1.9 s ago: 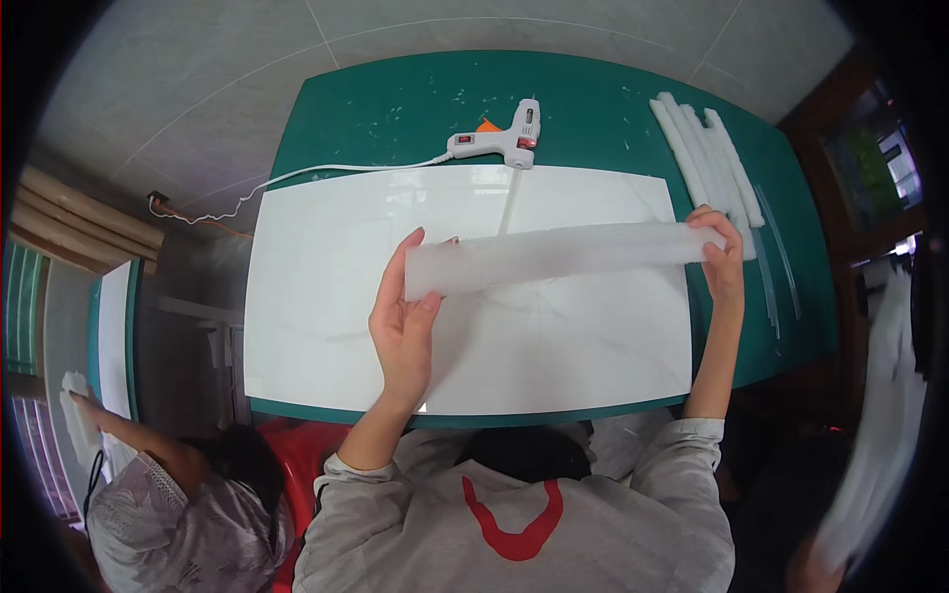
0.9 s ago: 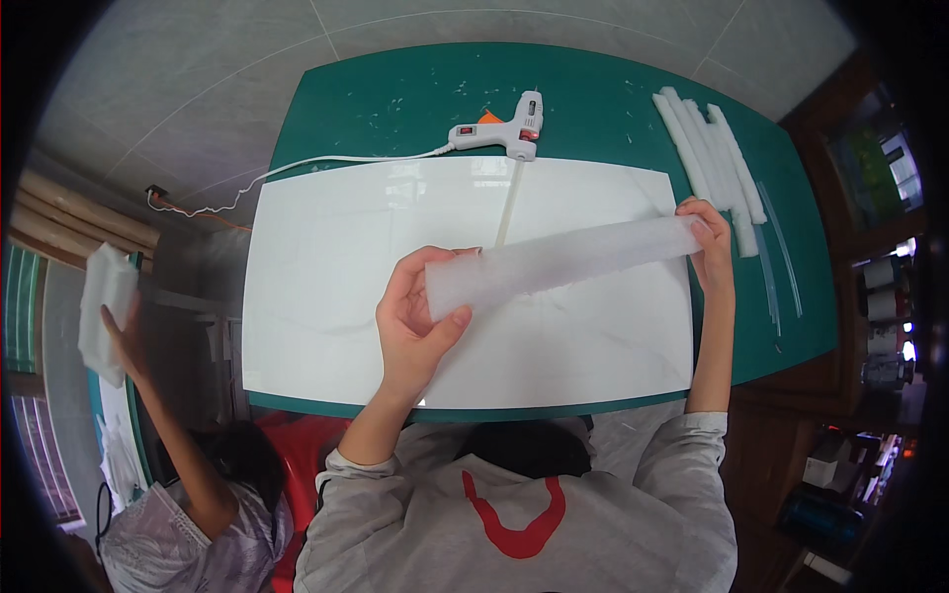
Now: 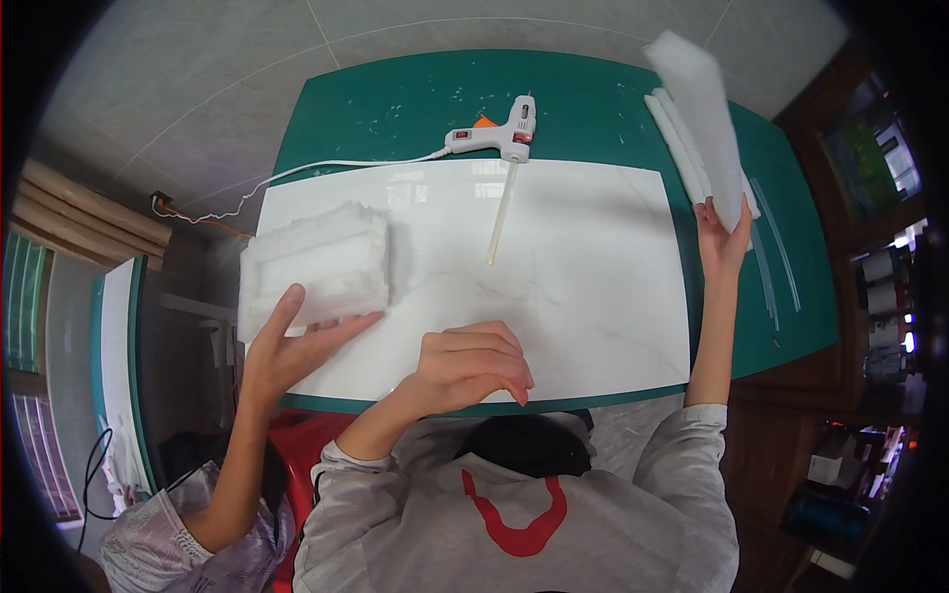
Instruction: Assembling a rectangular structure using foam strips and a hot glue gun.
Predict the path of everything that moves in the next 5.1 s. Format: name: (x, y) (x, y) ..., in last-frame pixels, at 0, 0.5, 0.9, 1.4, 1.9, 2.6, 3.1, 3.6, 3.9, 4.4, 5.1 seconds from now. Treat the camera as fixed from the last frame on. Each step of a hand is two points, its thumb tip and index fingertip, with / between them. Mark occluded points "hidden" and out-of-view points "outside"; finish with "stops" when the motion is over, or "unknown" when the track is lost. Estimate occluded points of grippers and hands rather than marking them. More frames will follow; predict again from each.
long wide white foam strip: (707, 126) (757, 110) (810, 147) (704, 121) (640, 146) stops
rectangular white foam frame: (314, 270) (314, 270) (314, 270) (314, 270) (352, 273) (392, 266) (492, 328) (491, 317) (483, 311) (483, 321) (483, 321)
thin white foam strip: (730, 156) (730, 156) (730, 156) (730, 156) (734, 161) (799, 163) (770, 187) (767, 194) stops
medium white foam strip: hidden hidden hidden hidden hidden (742, 170) (742, 170) (740, 154) (749, 105) (506, 289) (486, 299)
left hand: (524, 379)/(523, 379) (491, 387)/(520, 381) (257, 301)/(234, 274) (235, 299)/(239, 284) (261, 295)/(259, 270) (299, 291)/(287, 258) (378, 318)/(363, 274) (402, 313)/(381, 264) (375, 306)/(373, 270) (333, 301)/(371, 274) (381, 308)/(389, 281)
right hand: (741, 197)/(728, 197) (740, 198)/(726, 196) (776, 221)/(753, 206) (701, 191)/(711, 186) (748, 210)/(767, 196) (788, 218)/(780, 214) (748, 193)/(760, 187) (755, 185)/(767, 183) (765, 181)/(771, 167) (616, 309)/(607, 296) (598, 309)/(592, 297)

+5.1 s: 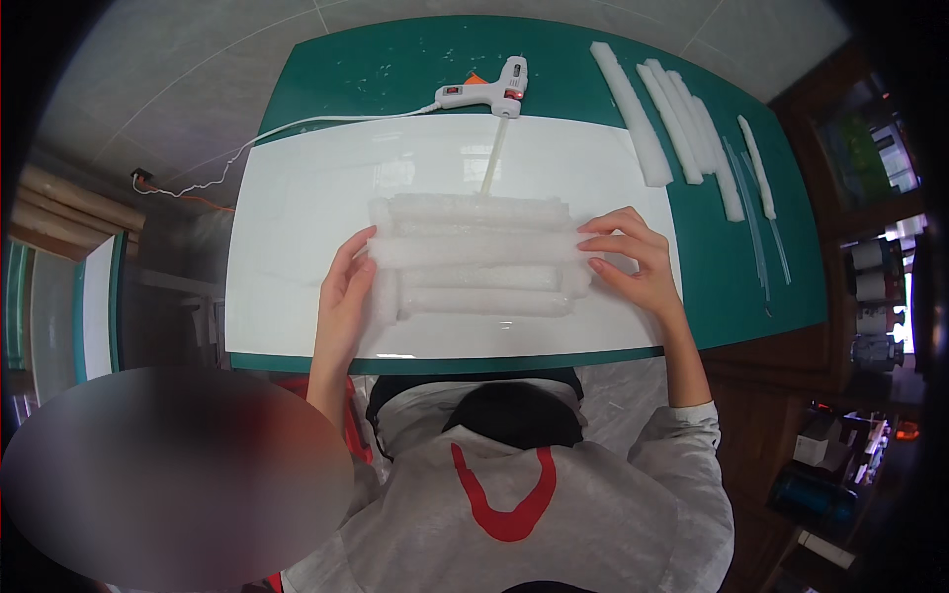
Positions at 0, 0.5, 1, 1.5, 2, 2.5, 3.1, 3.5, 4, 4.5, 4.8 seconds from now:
rectangular white foam frame: (477, 258) (477, 258) (477, 258) (491, 261) (498, 210) (490, 175) stops
white hot glue gun: (498, 92) (498, 92) (498, 92) (503, 88) outside (260, 51) (252, 104) (278, 153) (299, 170) (300, 173) (310, 179)
medium white foam strip: (477, 249) (494, 257) (498, 253) (498, 253) (508, 199) (498, 160) (494, 161) (626, 58) (638, 79) stops
left hand: (367, 262)/(375, 234) (383, 282)/(384, 248) (422, 121)/(441, 83) (473, 100)/(487, 80) outside (263, 73)/(285, 58) (253, 132)/(278, 118) (277, 191)/(297, 171) (296, 213)/(300, 205) (297, 212)/(301, 206) (304, 219)/(307, 213)
right hand: (592, 264)/(587, 250) (595, 266)/(595, 244) (597, 270)/(600, 243) (503, 334)/(476, 321) (512, 270)/(484, 256) (505, 232)/(479, 218) (562, 176)/(553, 151) (642, 127)/(650, 108) (654, 123)/(659, 108) stops

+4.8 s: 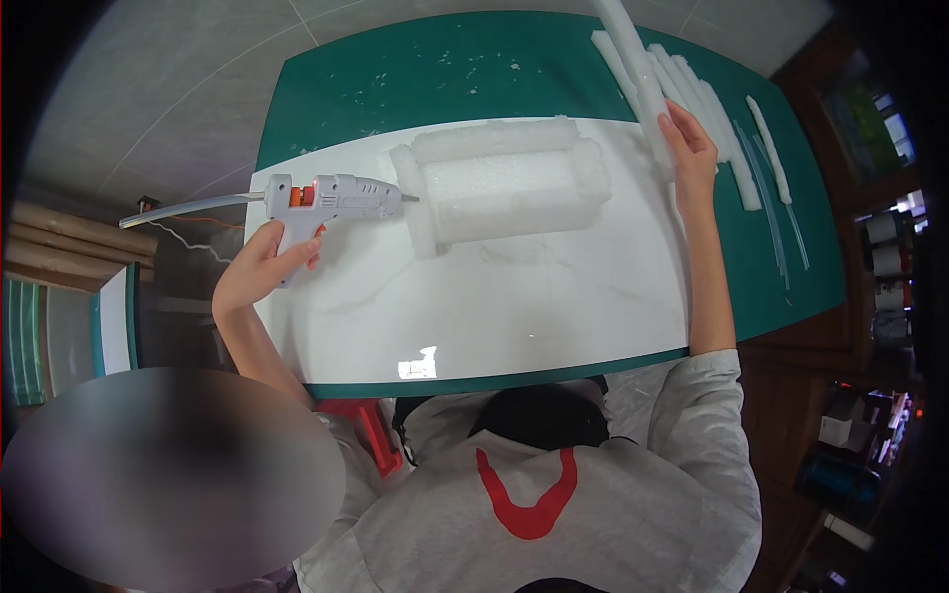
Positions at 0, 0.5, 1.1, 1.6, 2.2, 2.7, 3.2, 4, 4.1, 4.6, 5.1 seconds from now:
white hot glue gun: (316, 206) (292, 192) (518, 107) (541, 99) (537, 100) (467, 47) (364, 40) (457, 63) stops
medium white foam strip: (636, 68) (636, 63) (638, 88) (604, 115) (618, 108) (656, 83) (586, 68) (512, 163) (510, 167) (509, 171) (498, 175)
left hand: (315, 245)/(318, 237) (294, 230)/(302, 225) (497, 140)/(484, 147) (520, 124)/(501, 129) (520, 129)/(496, 132) (458, 87)/(440, 87) (349, 67)/(347, 47) (434, 80)/(447, 57) (431, 79)/(444, 57) (403, 50)/(426, 17) (373, 202)/(379, 192)
right hand: (660, 117)/(663, 102) (661, 116)/(661, 102) (660, 117)/(653, 111) (620, 131)/(613, 128) (632, 125)/(625, 122) (664, 115)/(665, 96) (655, 132)/(658, 108) (578, 168)/(563, 156) (585, 167)/(567, 157) (615, 152)/(604, 136) (607, 160)/(598, 146)

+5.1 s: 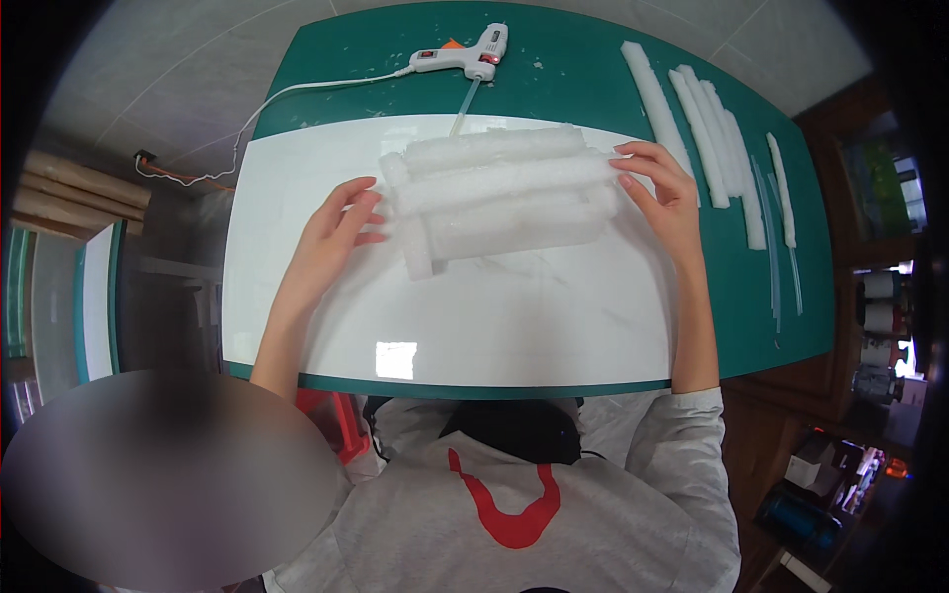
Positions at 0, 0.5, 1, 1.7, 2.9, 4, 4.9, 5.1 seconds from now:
medium white foam strip: (504, 181) (511, 182) (524, 187) stops
left hand: (367, 195)/(376, 182) (408, 189)/(391, 181) (413, 200)/(400, 184) (410, 199)/(403, 194) stops
right hand: (621, 182)/(615, 167) (625, 182)/(618, 168) (626, 170)/(635, 152) (624, 171)/(632, 170) (624, 171)/(623, 171) (627, 172)/(622, 169) (625, 175)/(628, 163) (624, 174)/(629, 162)

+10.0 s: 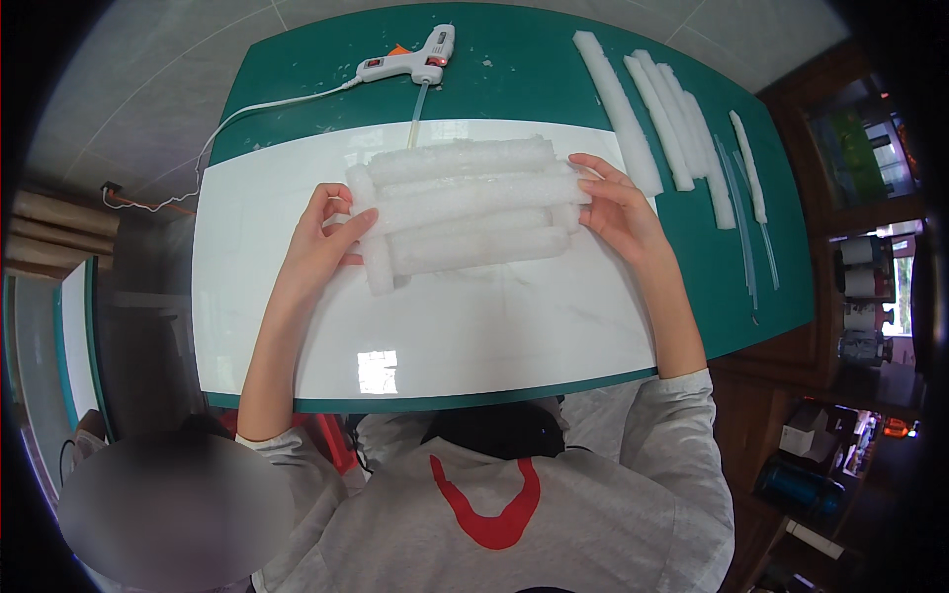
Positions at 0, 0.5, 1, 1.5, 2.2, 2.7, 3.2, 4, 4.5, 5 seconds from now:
left hand: (375, 212)/(356, 203) (377, 211)/(356, 201) (376, 210)/(355, 200) (377, 210)/(356, 201) (377, 209)/(357, 201) (378, 209)/(357, 203) (378, 209)/(356, 202) (380, 207)/(358, 201) (376, 208)/(355, 203) (349, 195)/(364, 201)
right hand: (585, 182)/(569, 160) (585, 182)/(572, 160) (583, 179)/(569, 159) (582, 181)/(569, 161) (583, 182)/(572, 159) (582, 183)/(573, 157) (582, 182)/(572, 159) (581, 178)/(574, 160) (583, 176)/(577, 163) (605, 162)/(577, 159)

